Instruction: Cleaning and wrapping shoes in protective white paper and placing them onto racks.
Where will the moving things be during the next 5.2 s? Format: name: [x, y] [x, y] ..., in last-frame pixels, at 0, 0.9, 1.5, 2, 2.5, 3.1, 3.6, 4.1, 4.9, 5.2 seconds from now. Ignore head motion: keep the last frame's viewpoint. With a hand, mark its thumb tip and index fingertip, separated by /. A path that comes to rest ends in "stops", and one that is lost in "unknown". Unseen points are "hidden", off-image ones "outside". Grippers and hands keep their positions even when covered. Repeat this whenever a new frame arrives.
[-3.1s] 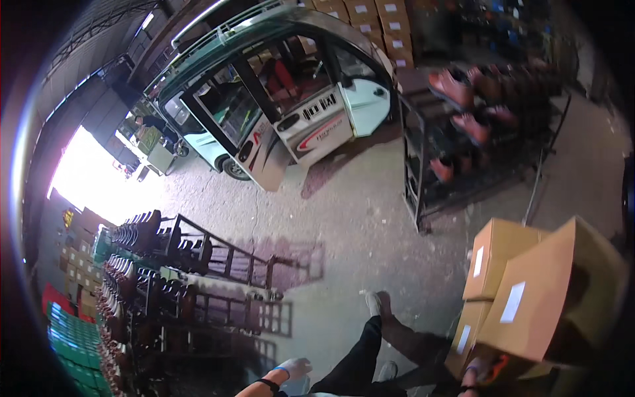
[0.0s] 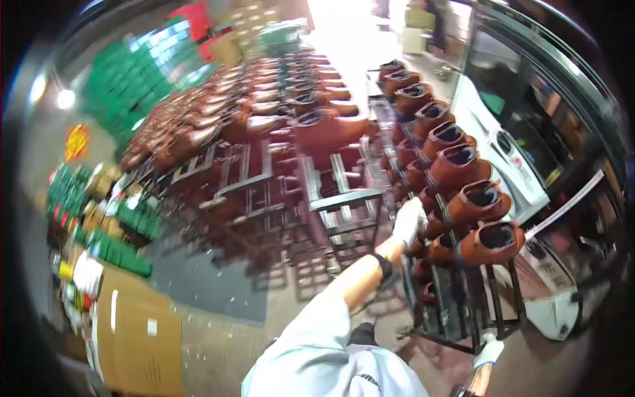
black wheeled shoe rack: [451, 223] [361, 158] [209, 97] [209, 97] [209, 97] [209, 97] [209, 97] hidden hidden hidden
black metal rack of brown shoes: [174, 174] [174, 174] [174, 174] [174, 174] [158, 171] [146, 162] [144, 186] [128, 212] [121, 219] [121, 219]
left hand: [415, 192]/[419, 201] [243, 349]/[243, 345] [74, 252]/[71, 247] [73, 227]/[74, 224] [100, 207]/[103, 204] [129, 161]/[138, 164] [132, 160]/[132, 163] [115, 186]/[113, 192] [89, 254]/[93, 260] [83, 260]/[85, 263]
right hand: [486, 337]/[488, 337] [433, 188]/[428, 188] [222, 262]/[228, 259] [141, 225]/[145, 225] [139, 187]/[145, 189] [129, 201]/[129, 200] [125, 242]/[127, 245] [109, 246]/[110, 252] [84, 257]/[78, 263] [83, 262]/[84, 266]

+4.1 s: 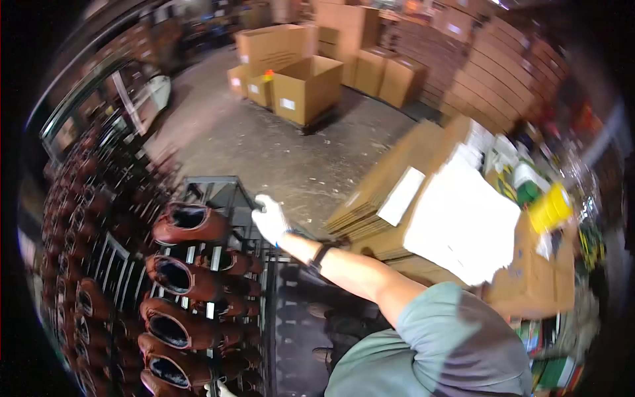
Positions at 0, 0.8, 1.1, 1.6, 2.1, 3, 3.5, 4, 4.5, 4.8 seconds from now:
black metal rack of brown shoes: [208, 293] [221, 281] stops
bundle of white paper bags: [461, 223] [477, 228] [471, 231] [470, 237] [474, 241] [453, 249] [386, 287] [323, 383] [317, 396] outside
left hand: [201, 378]/[208, 363] [435, 281]/[427, 272] [464, 262]/[462, 264] [456, 252]/[451, 254] [453, 243]/[455, 246] [433, 251]/[430, 249] [364, 290]/[358, 278] [328, 384]/[326, 376] outside/[319, 395] outside
right hand: [254, 210]/[257, 198] [460, 274]/[481, 244] [482, 273]/[481, 272] [480, 275]/[474, 273] [487, 260]/[477, 252] [491, 241]/[494, 234] [505, 209]/[506, 207] [293, 364]/[288, 357] outside/[286, 396] outside

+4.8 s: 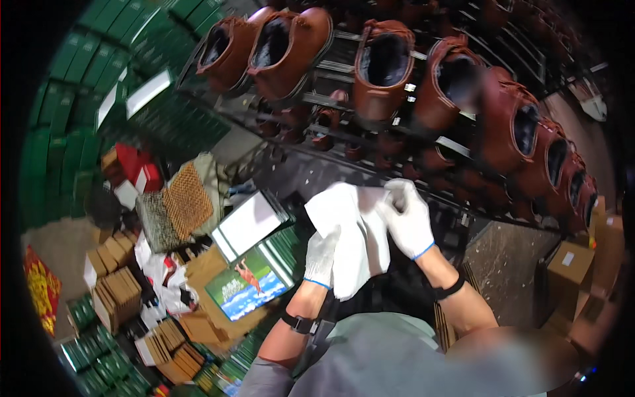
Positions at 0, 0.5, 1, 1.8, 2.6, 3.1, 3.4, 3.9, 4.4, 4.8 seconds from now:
bundle of white paper bags: [349, 236] [307, 211] [286, 221] [282, 207] [285, 215] [279, 208] [273, 209] [275, 205] [280, 207] [288, 214]
brown leather shoe: hidden [269, 124] [269, 124] [272, 116] [299, 203] [298, 207] [308, 204] [272, 112] [267, 117] [267, 117]
brown leather shoe: hidden [238, 133] [238, 133] [238, 133] [238, 133] [238, 133] [238, 133] [238, 133] [238, 133] [250, 178]
left hand: [337, 227]/[344, 225] [306, 216]/[323, 215] [277, 216]/[292, 218] [280, 207]/[286, 209] [287, 215]/[288, 211] [282, 217]/[284, 212] [280, 221]/[278, 214] [266, 203]/[277, 204] [277, 208]/[281, 206] [289, 216]/[289, 215]
right hand: [378, 206]/[388, 189] [319, 231]/[326, 218] [304, 179]/[309, 174] [260, 132]/[268, 116] [310, 217]/[313, 212] [305, 220]/[306, 218] [306, 187]/[306, 191] [264, 136]/[265, 131] [293, 154]/[295, 135] [312, 180]/[321, 186]

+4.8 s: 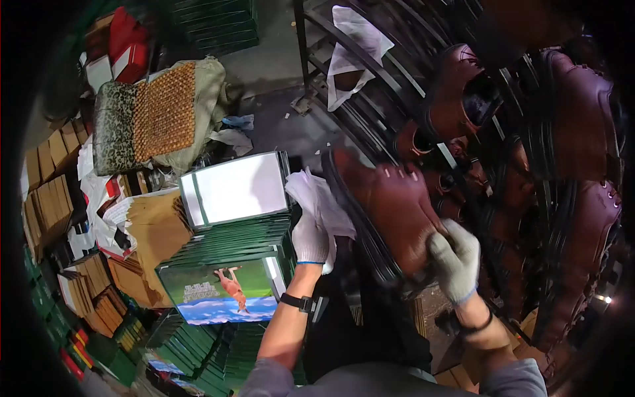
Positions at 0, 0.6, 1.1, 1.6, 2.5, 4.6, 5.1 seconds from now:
bundle of white paper bags: [313, 206] [337, 207] [320, 221] [327, 202] [348, 219] [353, 225] [374, 235]
brown leather shoe: [387, 216] [369, 235] [370, 202] [389, 102] stops
brown leather shoe: [413, 142] [413, 142] [413, 142] [413, 142] [399, 271] [411, 133] [411, 133]
brown leather shoe: [444, 181] [444, 181] [444, 181] [444, 181] [444, 181] [403, 276] [414, 267]
left hand: [316, 212]/[312, 206] [342, 225]/[342, 212] [326, 235]/[323, 226] [324, 201]/[334, 203] [354, 234]/[351, 223] [357, 238]/[354, 228] [371, 257]/[369, 250]
right hand: [431, 235]/[429, 242] [383, 280]/[382, 278] [373, 227]/[376, 220] [352, 221]/[358, 221] [411, 277]/[407, 278] [415, 286]/[408, 284] [413, 277]/[409, 282]

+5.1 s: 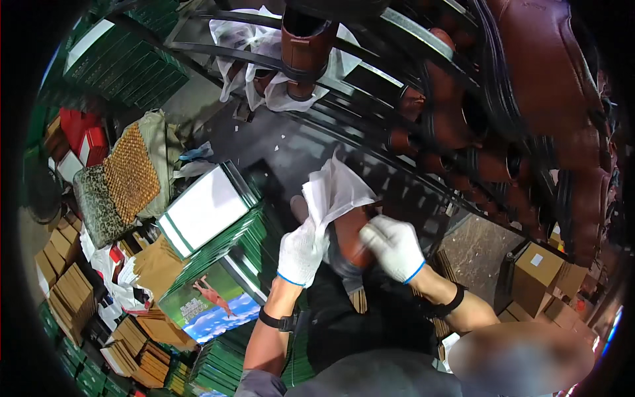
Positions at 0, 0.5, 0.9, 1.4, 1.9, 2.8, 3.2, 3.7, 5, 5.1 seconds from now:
bundle of white paper bags: [317, 203] [295, 206] [320, 210] [330, 218] [350, 216] [345, 219] [353, 227] [351, 217] [374, 216] [378, 219]
brown leather shoe: [349, 220] [365, 129] [338, 108] stops
brown leather shoe: [402, 139] [402, 139] [402, 139] [424, 227] [386, 245] [405, 145] [386, 137] stops
brown leather shoe: hidden hidden [439, 162] [439, 162] [439, 162] [439, 162] [439, 162] [431, 265] [432, 162] [432, 162]
left hand: [322, 227]/[322, 221] [297, 213]/[300, 209] [315, 212]/[319, 207] [329, 222]/[324, 218] [355, 232]/[352, 224] [346, 226]/[346, 222] [346, 223]/[344, 219] [358, 223]/[352, 220] [371, 221]/[372, 218] [375, 222]/[376, 220]
right hand: [364, 232]/[366, 238] [366, 156]/[365, 150] [386, 206]/[392, 196] [453, 237]/[445, 241] [389, 286]/[393, 282] [400, 169]/[401, 171] [423, 206]/[432, 194] [460, 264]/[449, 265] [397, 221]/[398, 219] [395, 233]/[396, 231]

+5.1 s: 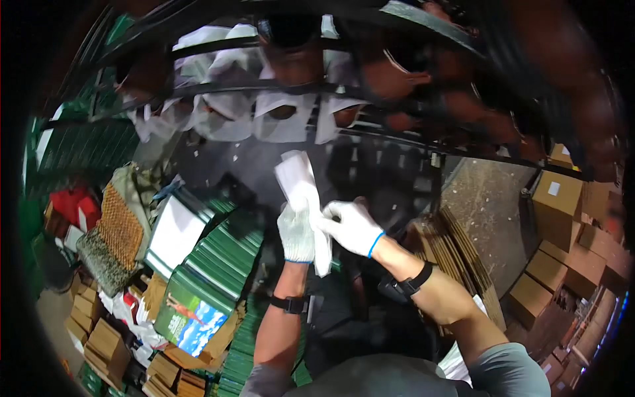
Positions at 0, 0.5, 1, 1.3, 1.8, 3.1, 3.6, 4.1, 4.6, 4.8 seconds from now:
bundle of white paper bags: [305, 198] [326, 200] [344, 189] [352, 195] [337, 209] [366, 187] [381, 200] [364, 185] [382, 189] [376, 194]
brown leather shoe: [399, 121] [403, 140] [380, 220] [388, 228] [389, 156] [379, 115] stops
brown leather shoe: hidden hidden [438, 130] [438, 130] [438, 130] [405, 222] [400, 215] [421, 129] [423, 124] [423, 124]
brown leather shoe: hidden hidden [461, 138] [461, 138] [461, 138] [461, 138] [461, 138] [461, 138] [469, 141] [469, 161]
left hand: [301, 203]/[306, 200] [328, 203]/[329, 199] [350, 212]/[354, 203] [355, 217]/[356, 203] [346, 217]/[348, 211] [376, 212]/[379, 198] [387, 228]/[388, 215] [373, 183]/[376, 187] [373, 194]/[369, 189] [373, 193]/[366, 190]
right hand: [329, 208]/[334, 206] [413, 153]/[416, 151] [393, 258]/[396, 257] [394, 254]/[396, 251] [403, 178]/[401, 172] [413, 259]/[418, 256] [411, 241]/[410, 243] [421, 149]/[422, 146] [452, 148]/[462, 139] [466, 173]/[465, 170]

